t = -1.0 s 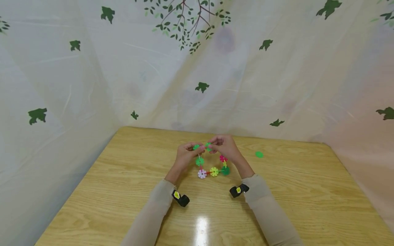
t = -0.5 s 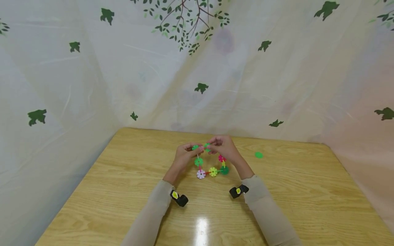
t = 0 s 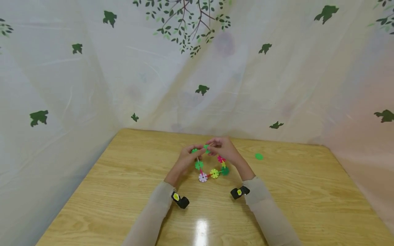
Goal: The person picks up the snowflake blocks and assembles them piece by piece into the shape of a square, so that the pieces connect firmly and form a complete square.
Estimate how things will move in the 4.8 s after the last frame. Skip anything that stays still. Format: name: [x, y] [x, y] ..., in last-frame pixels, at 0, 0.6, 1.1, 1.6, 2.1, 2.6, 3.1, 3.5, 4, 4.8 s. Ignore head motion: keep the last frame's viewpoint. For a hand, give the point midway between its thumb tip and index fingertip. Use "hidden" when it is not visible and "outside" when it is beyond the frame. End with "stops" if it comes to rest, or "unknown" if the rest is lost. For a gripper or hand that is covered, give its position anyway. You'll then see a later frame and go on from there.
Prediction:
green snowflake block: [259, 156] [259, 156] [259, 156] [259, 156] [250, 157] [227, 149] [211, 148] stops
right hand: [207, 146] [235, 144] [256, 154] [260, 157] [250, 154] [229, 149] [214, 148] [212, 149] stops

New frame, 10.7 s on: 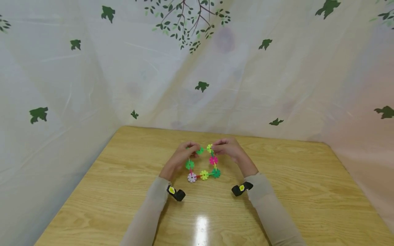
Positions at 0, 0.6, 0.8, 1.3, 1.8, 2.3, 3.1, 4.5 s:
multicolored snowflake block assembly: [202, 163] [203, 159] [204, 156] [206, 155] [207, 155] [209, 155] stops
green snowflake block: [205, 150] [207, 147] [209, 144] [211, 143] [212, 142] [214, 143] [214, 147] [214, 149]
right hand: [212, 147] [215, 144] [217, 143] [219, 142] [220, 142] [222, 143] [223, 146] [222, 147]

